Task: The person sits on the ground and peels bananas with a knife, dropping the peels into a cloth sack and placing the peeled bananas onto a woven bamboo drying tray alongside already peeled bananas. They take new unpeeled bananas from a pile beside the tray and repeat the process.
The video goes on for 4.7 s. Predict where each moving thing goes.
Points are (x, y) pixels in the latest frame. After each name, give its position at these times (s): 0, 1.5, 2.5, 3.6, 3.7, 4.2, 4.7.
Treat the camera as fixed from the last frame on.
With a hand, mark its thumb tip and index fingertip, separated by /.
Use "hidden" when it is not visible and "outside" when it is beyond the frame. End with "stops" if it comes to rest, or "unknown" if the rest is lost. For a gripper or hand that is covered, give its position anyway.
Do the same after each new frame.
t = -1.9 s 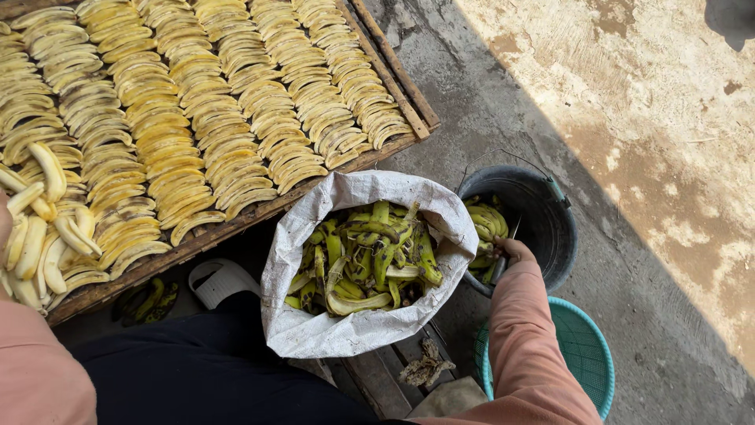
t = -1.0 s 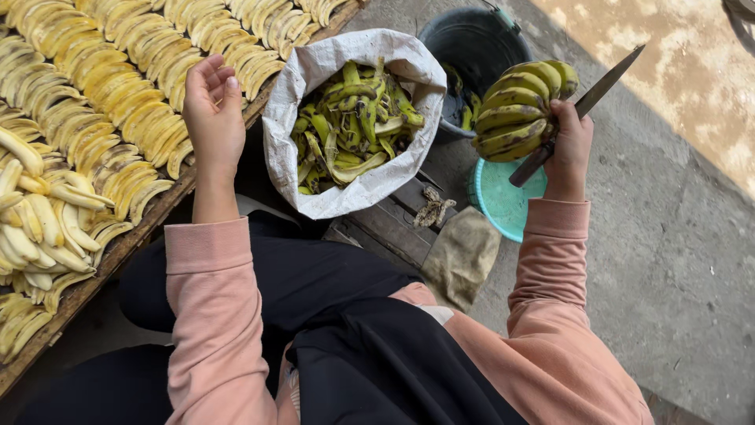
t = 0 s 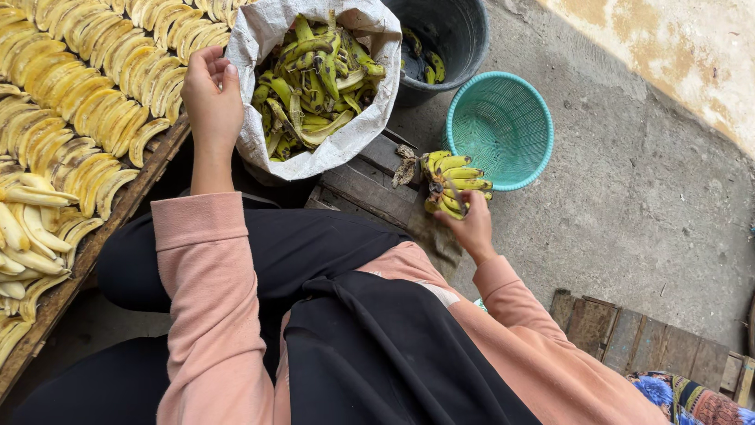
long kitchen knife: (459, 198) (361, 95) hidden (338, 52) (360, 53) (279, 73) (335, 57)
bunch of yellow-green bananas: (455, 184) (451, 201) stops
single small banana: hidden (307, 97) (282, 89) (249, 65) (231, 69) (252, 66) (284, 66)
left hand: (232, 67)/(223, 52) (299, 75)/(308, 70) (279, 76)/(277, 63) (234, 59)/(229, 39) (205, 68)/(197, 49) (275, 59)/(275, 53) (268, 55)/(262, 36)
right hand: (442, 210)/(460, 196) (359, 75)/(352, 56) (300, 97)/(300, 80) (324, 34)/(317, 43) (342, 32)/(335, 39) (279, 81)/(283, 62) (314, 49)/(310, 58)

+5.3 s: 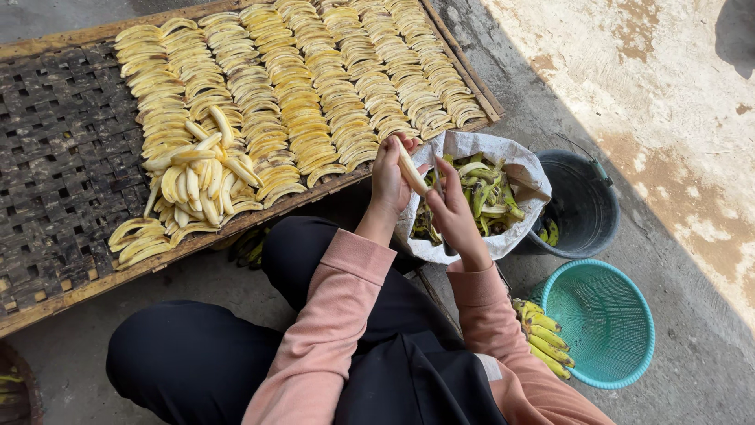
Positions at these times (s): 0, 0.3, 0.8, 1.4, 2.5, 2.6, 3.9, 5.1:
long kitchen knife: (441, 196) (423, 177) (417, 183) (449, 149) (494, 172) (493, 178) (510, 181) (509, 203)
single small banana: (409, 168) (403, 163) (405, 155) (422, 173) (394, 166) (396, 167) (436, 187) (433, 182)
left hand: (390, 140)/(402, 139) (385, 139)/(392, 140) (380, 135)/(407, 139) (410, 141)/(423, 141) (376, 141)/(382, 127) (378, 140)/(383, 128) (464, 183)/(462, 155) (437, 157)/(436, 148)
right hand: (423, 196)/(439, 158) (413, 190)/(425, 169) (420, 184)/(415, 169) (424, 162)/(425, 159) (486, 188)/(497, 168) (477, 192)/(479, 170) (482, 188)/(481, 156) (513, 183)/(503, 176)

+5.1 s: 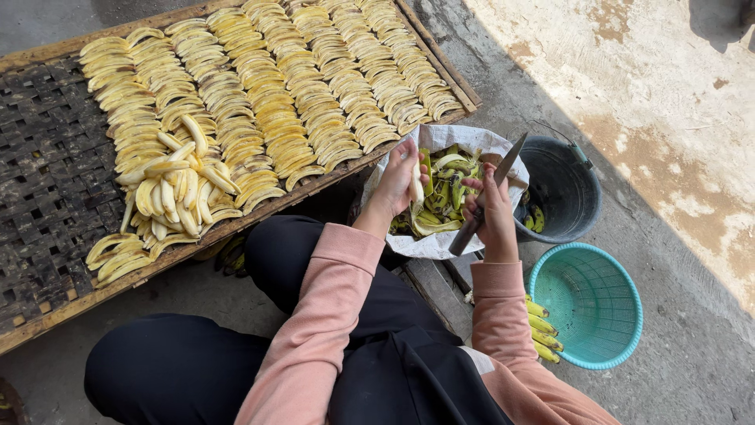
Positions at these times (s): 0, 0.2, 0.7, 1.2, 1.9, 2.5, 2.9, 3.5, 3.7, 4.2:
long kitchen knife: (490, 192) (446, 219) (417, 196) (387, 196) (385, 173) (369, 127) (429, 116) (598, 319) (546, 326) (485, 267)
single small banana: (414, 177) (395, 170) (374, 164) (384, 171) (387, 175) (378, 161) (307, 135) (212, 149) stops
left hand: (416, 152)/(415, 143) (386, 148)/(389, 142) (351, 138)/(365, 132) (358, 143)/(377, 142) (375, 139)/(388, 144) (377, 133)/(395, 123) (314, 111)/(317, 102) (188, 131)/(186, 137) (246, 103)/(236, 99) (446, 183)/(452, 167)
right hand: (491, 173)/(482, 166) (474, 190)/(446, 194) (423, 208)/(418, 175) (399, 213)/(396, 180) (398, 197)/(396, 167) (395, 167)/(396, 130) (429, 143)/(450, 92) (566, 316)/(588, 310) (531, 336)/(541, 323) (489, 284)/(509, 280)

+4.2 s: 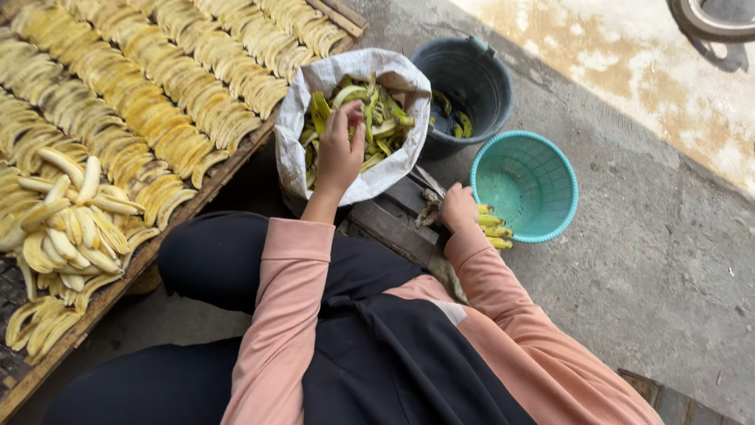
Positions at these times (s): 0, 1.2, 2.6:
long kitchen knife: (434, 189) (400, 129) (353, 129)
left hand: (360, 122)/(359, 104) (357, 124)/(333, 112) (351, 123)/(343, 97)
right hand: (442, 203)/(458, 193) (392, 131)/(395, 100) (361, 144)/(363, 103)

